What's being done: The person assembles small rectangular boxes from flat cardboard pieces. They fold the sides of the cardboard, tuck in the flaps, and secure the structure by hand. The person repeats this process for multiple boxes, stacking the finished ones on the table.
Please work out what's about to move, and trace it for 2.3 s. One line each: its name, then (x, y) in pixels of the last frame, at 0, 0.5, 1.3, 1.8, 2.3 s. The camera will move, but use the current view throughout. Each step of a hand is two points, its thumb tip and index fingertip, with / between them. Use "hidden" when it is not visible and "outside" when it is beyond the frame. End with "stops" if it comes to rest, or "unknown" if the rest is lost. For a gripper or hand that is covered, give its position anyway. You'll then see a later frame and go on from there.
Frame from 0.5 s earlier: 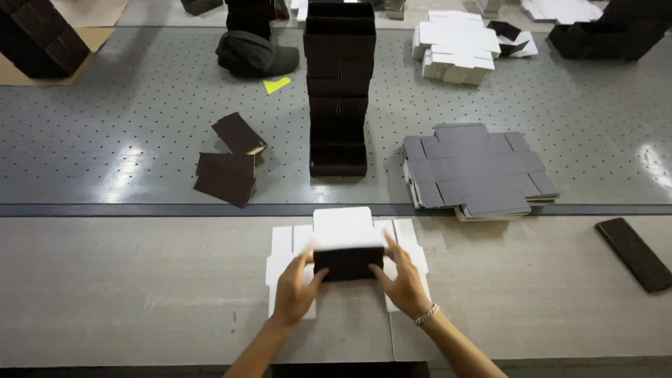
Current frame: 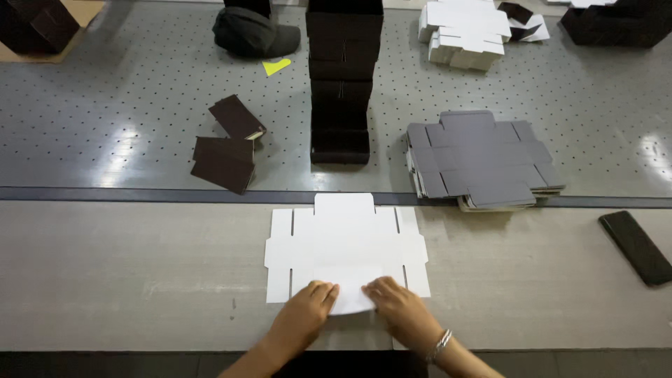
white and dark cardboard box blank: (346, 252) (346, 250) (350, 247) (349, 244) (352, 239)
left hand: (323, 304)/(338, 285) (337, 283)/(347, 269) (352, 314)/(345, 267) (339, 268)/(340, 267) (374, 263)/(365, 229)
right hand: (398, 308)/(363, 292) (365, 280)/(367, 254) (373, 289)/(367, 255) (383, 267)/(379, 267) (371, 249)/(369, 224)

